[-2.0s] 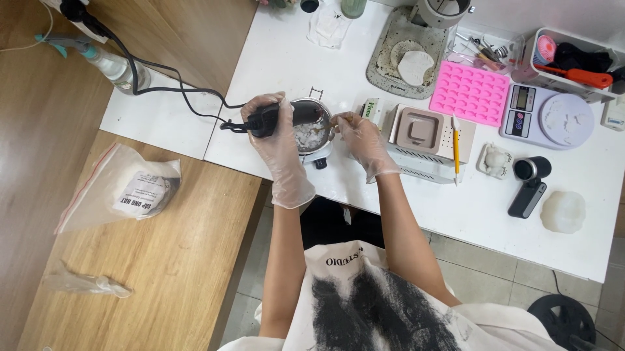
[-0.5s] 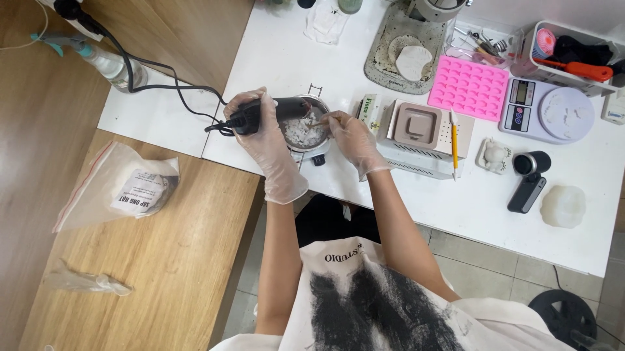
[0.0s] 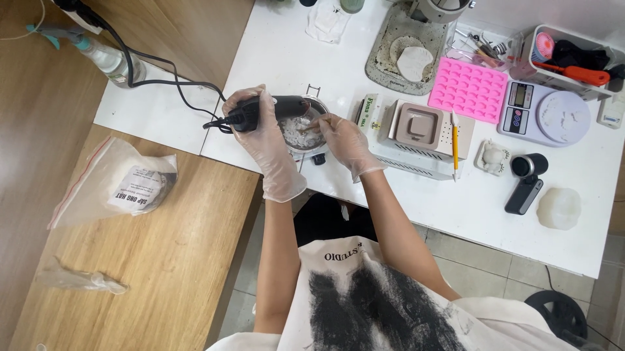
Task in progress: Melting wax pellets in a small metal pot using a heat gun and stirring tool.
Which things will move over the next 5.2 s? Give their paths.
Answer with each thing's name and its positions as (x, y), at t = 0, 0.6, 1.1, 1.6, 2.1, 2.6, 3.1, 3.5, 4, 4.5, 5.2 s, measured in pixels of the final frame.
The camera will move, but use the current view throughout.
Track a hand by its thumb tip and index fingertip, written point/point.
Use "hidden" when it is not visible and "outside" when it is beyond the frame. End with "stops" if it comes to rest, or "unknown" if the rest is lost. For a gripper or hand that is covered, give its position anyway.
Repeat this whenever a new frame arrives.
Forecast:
small gold stirring spoon: (312, 127) (307, 129) (328, 109) (329, 113) (329, 115) stops
right hand: (320, 123)/(313, 127) (315, 122)/(308, 128) (342, 104)/(334, 107) (339, 106)/(334, 109) (337, 107)/(333, 111) (336, 108)/(332, 111) stops

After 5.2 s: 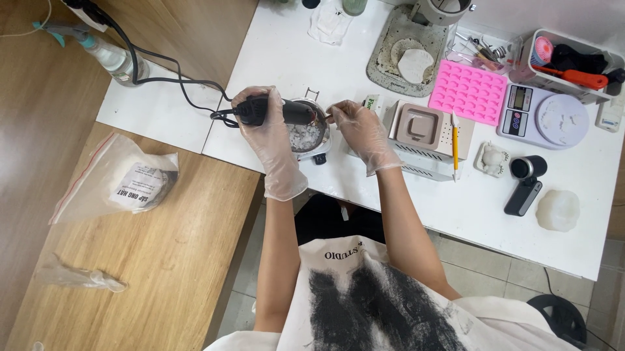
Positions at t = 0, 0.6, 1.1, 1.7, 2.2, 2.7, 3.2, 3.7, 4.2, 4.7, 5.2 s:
left hand: (277, 92)/(260, 92) (279, 92)/(264, 92) (278, 92)/(259, 92) (276, 94)/(256, 93) (275, 94)/(261, 95) (276, 94)/(261, 96) (280, 93)/(267, 92) (287, 93)/(274, 93) (287, 95)/(271, 92) (286, 94)/(273, 92) (283, 95)/(268, 93)

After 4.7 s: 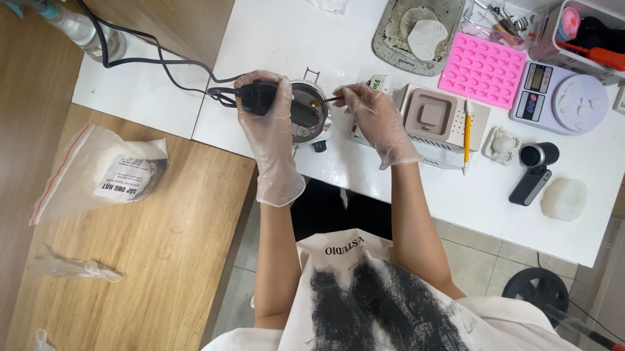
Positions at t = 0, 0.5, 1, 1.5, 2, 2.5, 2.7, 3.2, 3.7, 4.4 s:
black heat gun: (276, 105) (272, 107) (270, 107) (272, 108) (273, 106) (276, 106) (276, 106) (277, 104) (276, 106) (264, 107)
left hand: (287, 81)/(272, 79) (283, 82)/(266, 80) (285, 84)/(264, 77) (291, 86)/(267, 75) (292, 86)/(273, 77) (294, 86)/(274, 75) (297, 86)/(276, 75) (299, 86)/(280, 76) (297, 85)/(278, 77) (286, 85)/(262, 78)

